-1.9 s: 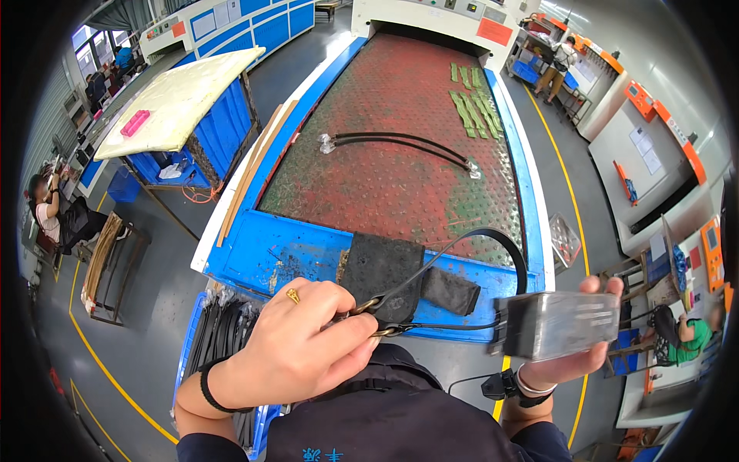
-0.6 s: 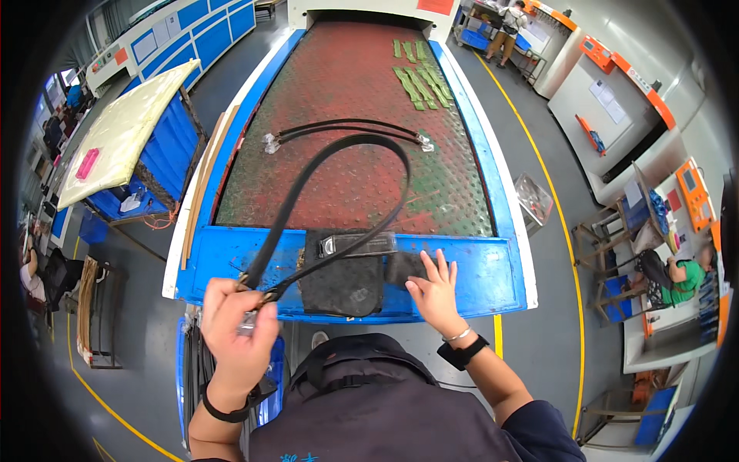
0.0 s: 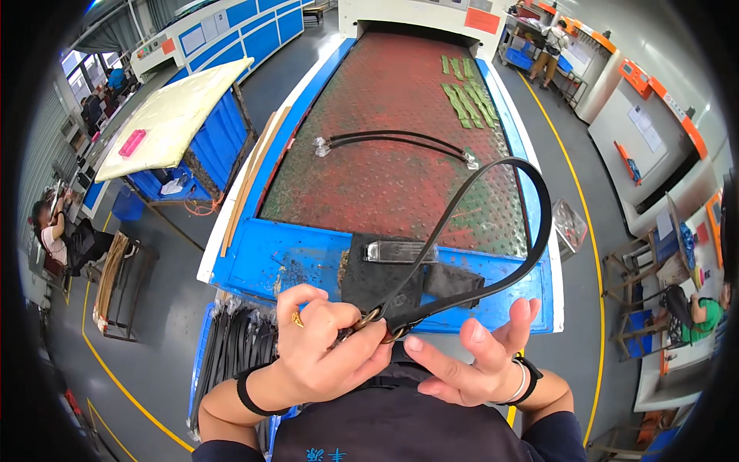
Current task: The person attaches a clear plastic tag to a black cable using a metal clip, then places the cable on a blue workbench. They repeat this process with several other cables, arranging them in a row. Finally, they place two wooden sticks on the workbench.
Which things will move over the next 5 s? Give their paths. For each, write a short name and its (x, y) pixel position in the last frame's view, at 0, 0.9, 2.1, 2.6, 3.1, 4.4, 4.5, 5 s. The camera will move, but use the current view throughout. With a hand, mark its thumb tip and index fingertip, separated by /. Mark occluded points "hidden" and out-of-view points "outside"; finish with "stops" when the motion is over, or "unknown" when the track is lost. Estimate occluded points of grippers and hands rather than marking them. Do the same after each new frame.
black leather strap with metal clasps: (529, 169) (530, 182) (449, 216) (477, 280) (471, 281) (496, 256) stops
left hand: (378, 342)/(379, 327) (381, 345)/(384, 341) (316, 317)/(309, 304) (351, 351)/(345, 339) (357, 359)/(348, 346) (355, 357)/(358, 347) (361, 360)/(364, 350) (366, 359)/(363, 349)
right hand: (413, 392)/(407, 346) (418, 387)/(414, 345) (471, 296)/(470, 281) (440, 369)/(424, 346) (433, 371)/(412, 348) (463, 370)/(444, 337) (451, 378)/(431, 344) (446, 373)/(429, 338)

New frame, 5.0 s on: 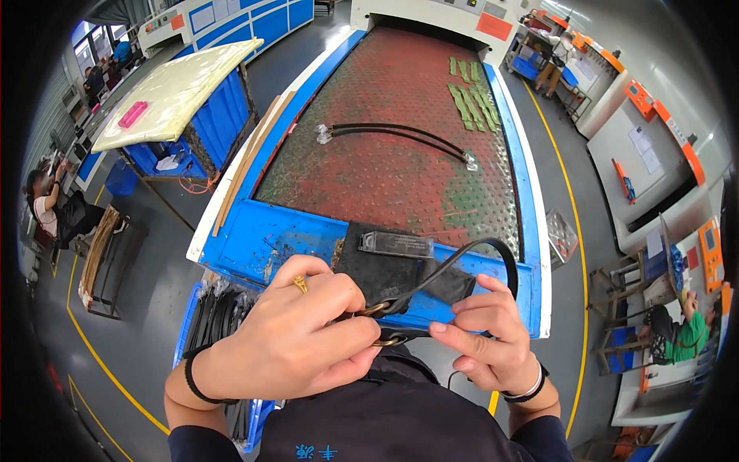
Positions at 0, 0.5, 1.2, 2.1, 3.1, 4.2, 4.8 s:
black leather strap with metal clasps: (505, 251) (501, 256) (466, 293) (490, 360) (490, 356) (491, 335) (475, 249)
clear plastic edge-paint applicator box: (396, 245) (396, 245) (396, 245) (488, 311) (532, 308) (532, 289) (398, 242)
left hand: (364, 346)/(364, 336) (326, 325)/(332, 314) (261, 321)/(264, 317) (340, 349)/(345, 343) (334, 350)/(338, 347) (337, 349)/(337, 343) (268, 322)/(270, 304)
right hand: (443, 365)/(429, 329) (451, 294)/(459, 282) (421, 267)/(426, 237) (548, 337)/(546, 256) (589, 328)/(582, 261) (589, 300)/(576, 238) (410, 247)/(416, 231)

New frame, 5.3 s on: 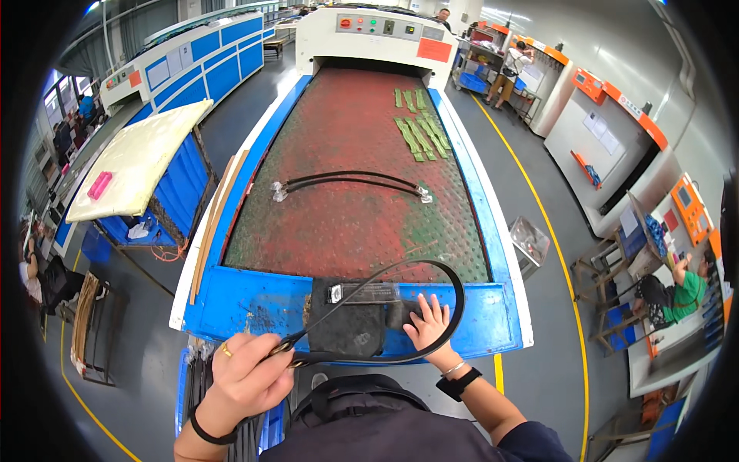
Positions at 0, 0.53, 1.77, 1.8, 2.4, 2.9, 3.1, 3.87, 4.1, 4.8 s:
black leather strap with metal clasps: (456, 281) (472, 281) (465, 341) (464, 342) (455, 417) (460, 377) (454, 363) (467, 417) (471, 423) (458, 391)
left hand: (284, 366)/(288, 354) (324, 368)/(331, 363) (293, 368)/(304, 361) (294, 369)/(305, 362) (344, 391)/(355, 386) (338, 391)/(346, 387) (296, 377)/(303, 373) (304, 389)/(312, 388) (315, 393)/(322, 394) (295, 382)/(302, 381)
right hand: (406, 327)/(414, 314) (426, 422)/(415, 372) (419, 330)/(424, 321) (421, 329)/(424, 320) (440, 417)/(401, 374) (451, 367)/(413, 317) (466, 286)/(453, 269) (430, 404)/(404, 373) (417, 409)/(381, 387) (457, 337)/(446, 300)

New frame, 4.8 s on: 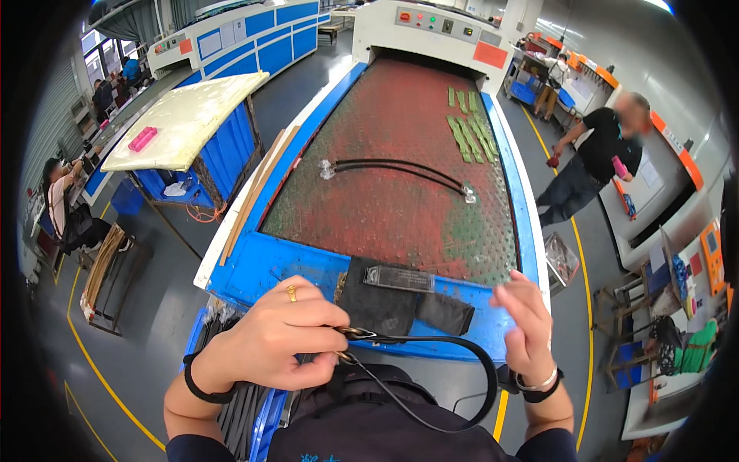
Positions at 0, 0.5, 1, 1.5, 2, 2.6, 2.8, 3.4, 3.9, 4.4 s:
black leather strap with metal clasps: (492, 381) (487, 364) (509, 414) (504, 414) (512, 391) (495, 351) (507, 349) (476, 124) (432, 131) (367, 148)
left hand: (328, 351)/(338, 350) (313, 343)/(323, 339) (348, 364)/(366, 366) (353, 371)/(368, 372) (340, 370)/(355, 371) (337, 359)/(350, 354) (338, 353)/(347, 343) (312, 283)/(327, 301) (294, 283)/(310, 294) (268, 291)/(281, 300)
right hand: (496, 329)/(492, 290) (451, 323)/(454, 318) (467, 400)/(441, 355) (455, 404)/(429, 363) (497, 334)/(460, 307) (447, 329)/(456, 317) (446, 327)/(455, 313) (451, 327)/(459, 313) (448, 332)/(454, 318) (445, 334)/(451, 323)

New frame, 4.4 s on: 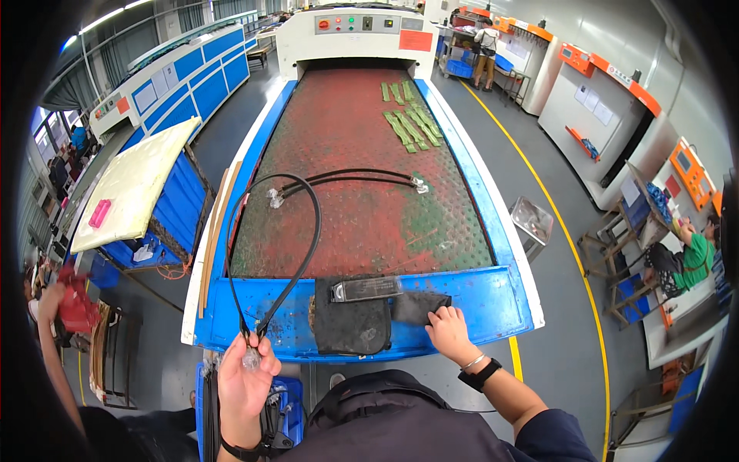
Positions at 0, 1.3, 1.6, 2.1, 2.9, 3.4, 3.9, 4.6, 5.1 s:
black leather strap with metal clasps: (289, 177) (298, 186) (299, 188) (300, 189) (369, 180) (501, 199) (531, 193) (502, 173) (485, 226)
left hand: (237, 337)/(251, 343) (248, 350)/(261, 352) (251, 348)/(265, 351) (247, 351)/(262, 348) (288, 334)/(297, 337) (423, 310)/(420, 303) (465, 312)/(463, 296) (466, 333)/(468, 301) (363, 349)/(375, 341)
right hand: (428, 328)/(431, 316) (431, 334)/(434, 314) (432, 334)/(434, 315) (431, 336)/(433, 316) (430, 337)/(435, 319) (436, 332)/(430, 320) (471, 322)/(468, 308) (465, 313)/(464, 310) (530, 338)/(532, 335)

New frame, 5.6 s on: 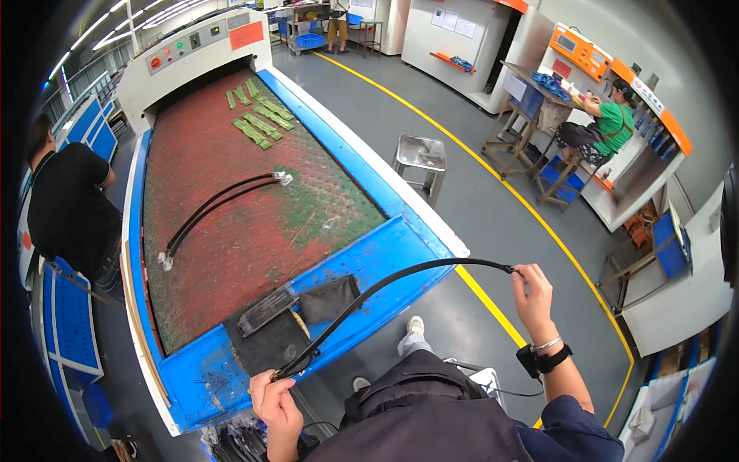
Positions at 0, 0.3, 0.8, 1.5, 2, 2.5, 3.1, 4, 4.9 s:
black leather strap with metal clasps: (387, 281) (448, 231) (517, 177) (394, 150) (345, 140) (338, 129) (342, 129) (341, 150) (343, 162)
left hand: (284, 389)/(289, 384) (334, 347)/(331, 341) (452, 215)/(450, 209) (424, 232)/(423, 231) (410, 206)/(409, 205) (404, 194)/(404, 195) (397, 182)/(394, 178) (404, 198)/(404, 195) (405, 206)/(405, 204)
right hand: (516, 275)/(517, 271) (547, 224)/(546, 221) (582, 181)/(580, 178) (425, 96)/(425, 94) (344, 90)/(342, 89) (319, 99)/(318, 97) (307, 86)/(305, 86) (319, 111)/(317, 111) (317, 120)/(314, 120)

